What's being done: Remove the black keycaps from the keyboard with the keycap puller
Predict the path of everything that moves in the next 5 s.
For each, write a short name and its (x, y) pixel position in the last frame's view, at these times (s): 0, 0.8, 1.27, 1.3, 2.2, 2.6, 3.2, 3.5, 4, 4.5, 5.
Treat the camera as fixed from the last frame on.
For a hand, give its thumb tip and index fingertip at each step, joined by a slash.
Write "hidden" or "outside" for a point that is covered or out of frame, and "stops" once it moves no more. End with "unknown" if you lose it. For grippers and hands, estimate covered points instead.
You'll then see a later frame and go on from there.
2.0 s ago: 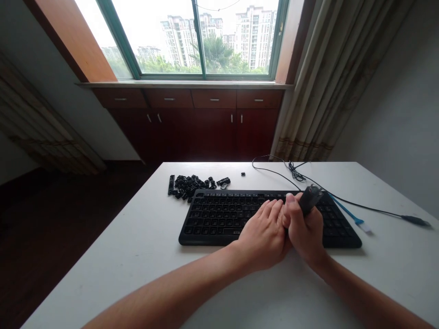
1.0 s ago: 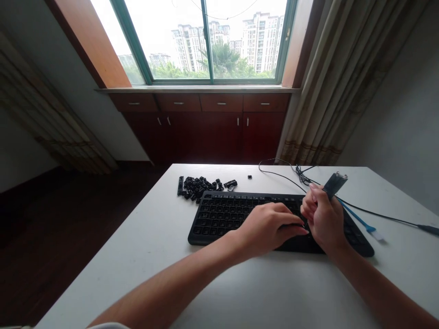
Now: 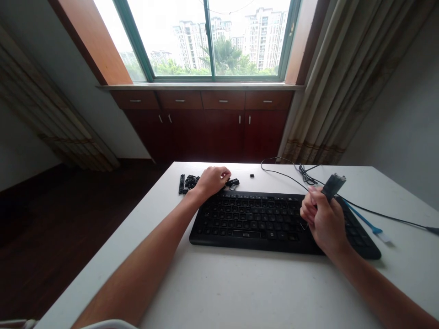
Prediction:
black keycap puller: (325, 196) (318, 199) (318, 207) (319, 206) (312, 211) (307, 212) (302, 213) (311, 200) (316, 199) (312, 199) (310, 200)
black keycap: hidden hidden hidden hidden hidden hidden hidden hidden (286, 225) (219, 174) (214, 176)
left hand: (230, 174)/(232, 176) (286, 213)/(289, 210) (283, 243)/(292, 222) (284, 243)/(292, 223) (290, 252)/(291, 221) (294, 246)/(290, 220) (293, 245)/(298, 211) (298, 242)/(295, 209) (288, 230)/(290, 228) (222, 173)/(222, 174) (218, 174)/(217, 176)
right hand: (308, 187)/(318, 207) (304, 190)/(307, 213) (302, 196)/(306, 221) (303, 196)/(307, 221) (295, 203)/(295, 218) (291, 210)/(290, 221) (283, 215)/(284, 219) (299, 195)/(296, 211) (311, 188)/(309, 201) (302, 192)/(302, 199) (302, 192)/(302, 200)

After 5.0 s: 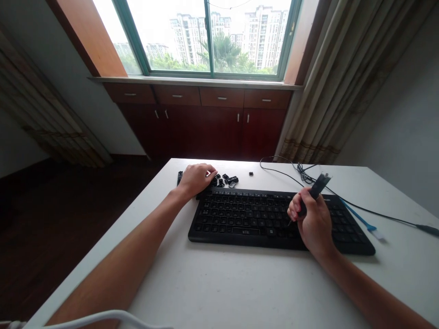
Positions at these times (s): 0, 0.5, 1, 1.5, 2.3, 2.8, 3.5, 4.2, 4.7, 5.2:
black keycap puller: (310, 197) (310, 206) (309, 208) (309, 211) (293, 203) (300, 200) (311, 197) (307, 196) (312, 195) (318, 200)
black keycap: hidden hidden hidden hidden hidden hidden (278, 230) (220, 176) hidden hidden
left hand: (217, 172)/(216, 174) (261, 196)/(263, 196) (268, 214)/(275, 211) (267, 215)/(275, 212) (272, 241)/(276, 220) (285, 238)/(296, 216) (280, 232)/(273, 229) (223, 177)/(225, 177) (230, 178)/(230, 179) (289, 234)/(289, 220)
right hand: (302, 190)/(302, 198) (300, 200)/(299, 216) (296, 198)/(301, 222) (298, 198)/(302, 220) (279, 197)/(280, 213) unknown

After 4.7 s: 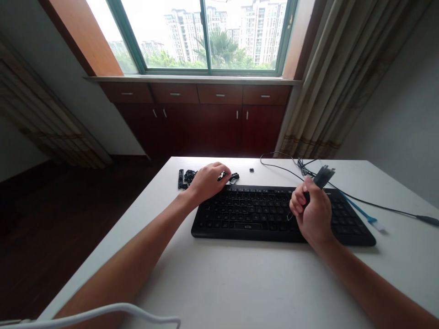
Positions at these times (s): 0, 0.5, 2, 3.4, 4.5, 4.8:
black keycap puller: (313, 188) (319, 193) (296, 183) (323, 187) (323, 191) (309, 191)
left hand: (230, 174)/(230, 175) (290, 227)/(290, 214) (290, 233)/(287, 208) (302, 232)/(300, 200) (294, 230)/(299, 200) (291, 227)/(300, 196)
right hand: (305, 177)/(305, 194) (305, 187)/(310, 203) (280, 188)/(290, 200) (313, 174)/(314, 197) (308, 179)/(309, 205) (292, 183)/(296, 205)

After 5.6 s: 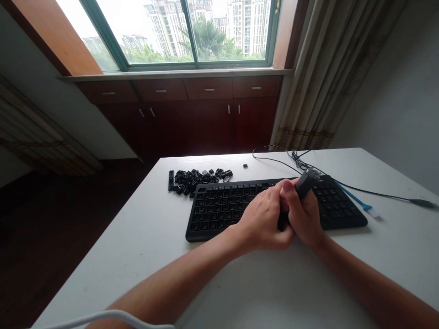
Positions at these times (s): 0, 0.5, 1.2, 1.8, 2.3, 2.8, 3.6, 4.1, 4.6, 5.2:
black keycap puller: (302, 188) (298, 188) (308, 180) (309, 179) (311, 179) (308, 185) (306, 185) (303, 179) (299, 187) (292, 184)
left hand: (291, 225)/(295, 185) (289, 216)/(295, 185) (291, 214)/(289, 187) (297, 222)/(292, 194) (297, 223)/(289, 191) (290, 230)/(294, 194) (290, 227)/(293, 195) (289, 226)/(288, 191) (289, 216)/(292, 191) (288, 215)/(290, 185)
right hand: (286, 187)/(285, 195) (279, 191)/(288, 191) (294, 178)/(296, 183) (303, 173)/(299, 192) (308, 165)/(305, 190) (296, 176)/(297, 204) (291, 177)/(295, 205) (292, 167)/(297, 192) (284, 185)/(287, 194) (276, 185)/(285, 189)

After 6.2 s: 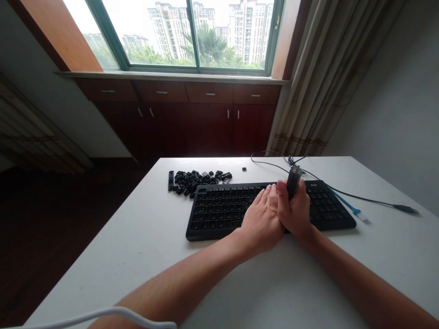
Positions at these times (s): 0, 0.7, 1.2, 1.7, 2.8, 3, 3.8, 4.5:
black keycap puller: (292, 184) (290, 184) (289, 157) (328, 162) (286, 194) (312, 184) (339, 183) (327, 182)
left hand: (286, 216)/(288, 188) (286, 216)/(285, 186) (295, 221)/(290, 193) (297, 217)/(280, 187) (285, 220)/(282, 202) (276, 220)/(273, 200) (276, 220)/(273, 200) (268, 238)/(267, 180)
right hand: (277, 184)/(284, 188) (274, 184)/(284, 188) (276, 161)/(279, 167) (315, 155)/(319, 164) (283, 196)/(285, 193) (303, 183)/(305, 187) (343, 171)/(325, 180) (337, 170)/(318, 182)

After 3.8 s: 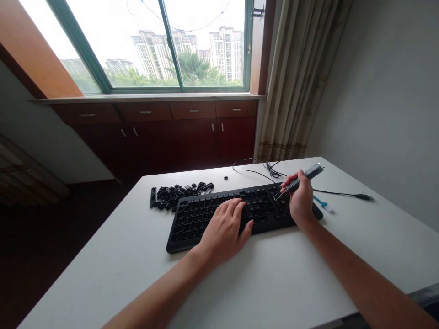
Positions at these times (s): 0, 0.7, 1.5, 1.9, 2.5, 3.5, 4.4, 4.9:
black keycap puller: (300, 181) (292, 182) (273, 178) (268, 175) (272, 180) (254, 194) (253, 199) (250, 199)
black keyboard: (248, 212) (246, 210) (241, 221) stops
left hand: (251, 222)/(248, 204) (245, 240)/(243, 186) (238, 259)/(242, 195) (262, 224)/(255, 192) (260, 223)/(255, 196) (233, 237)/(232, 211) (242, 244)/(239, 212) (249, 226)/(248, 198)
right hand: (301, 171)/(290, 180) (297, 170)/(285, 182) (271, 168)/(267, 182) (261, 167)/(264, 177) (265, 168)/(269, 186) (248, 186)/(251, 203) (240, 197)/(241, 204) (239, 200)/(240, 207)

